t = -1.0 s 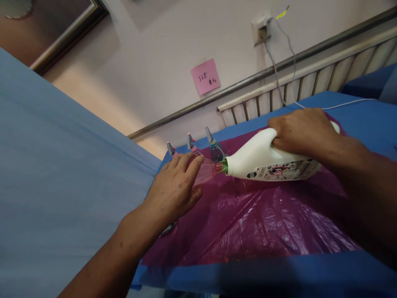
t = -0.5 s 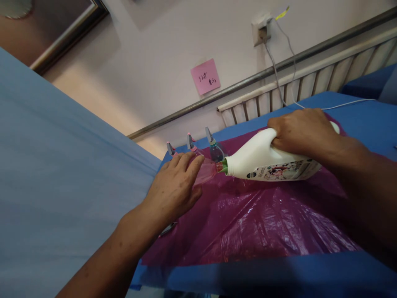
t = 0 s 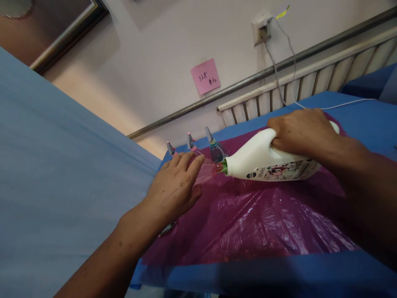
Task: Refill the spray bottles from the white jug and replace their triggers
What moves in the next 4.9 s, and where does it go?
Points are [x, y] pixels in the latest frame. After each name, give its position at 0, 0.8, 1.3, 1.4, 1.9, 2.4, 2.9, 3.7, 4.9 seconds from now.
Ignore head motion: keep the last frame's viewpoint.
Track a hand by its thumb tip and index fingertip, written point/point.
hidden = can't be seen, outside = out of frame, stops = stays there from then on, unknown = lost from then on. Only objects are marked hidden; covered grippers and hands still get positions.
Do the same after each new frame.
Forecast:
clear pink spray bottle: [204, 171] [205, 172] [206, 172] [206, 172] [207, 172] [209, 170] [213, 170] [207, 163] [217, 183]
left hand: [194, 183]/[203, 159] [194, 183]/[204, 160] [193, 183]/[205, 162] [193, 183]/[205, 162] [193, 182]/[206, 161] [192, 176]/[206, 162] [200, 165]/[214, 158] [199, 175]/[205, 151] [233, 186]/[220, 170]
right hand: [274, 137]/[273, 134] [274, 136]/[272, 133] [270, 139]/[270, 135] [270, 139]/[270, 135] [271, 138]/[272, 135] [271, 139]/[271, 134] [273, 137]/[273, 134] [282, 131]/[285, 131] unknown

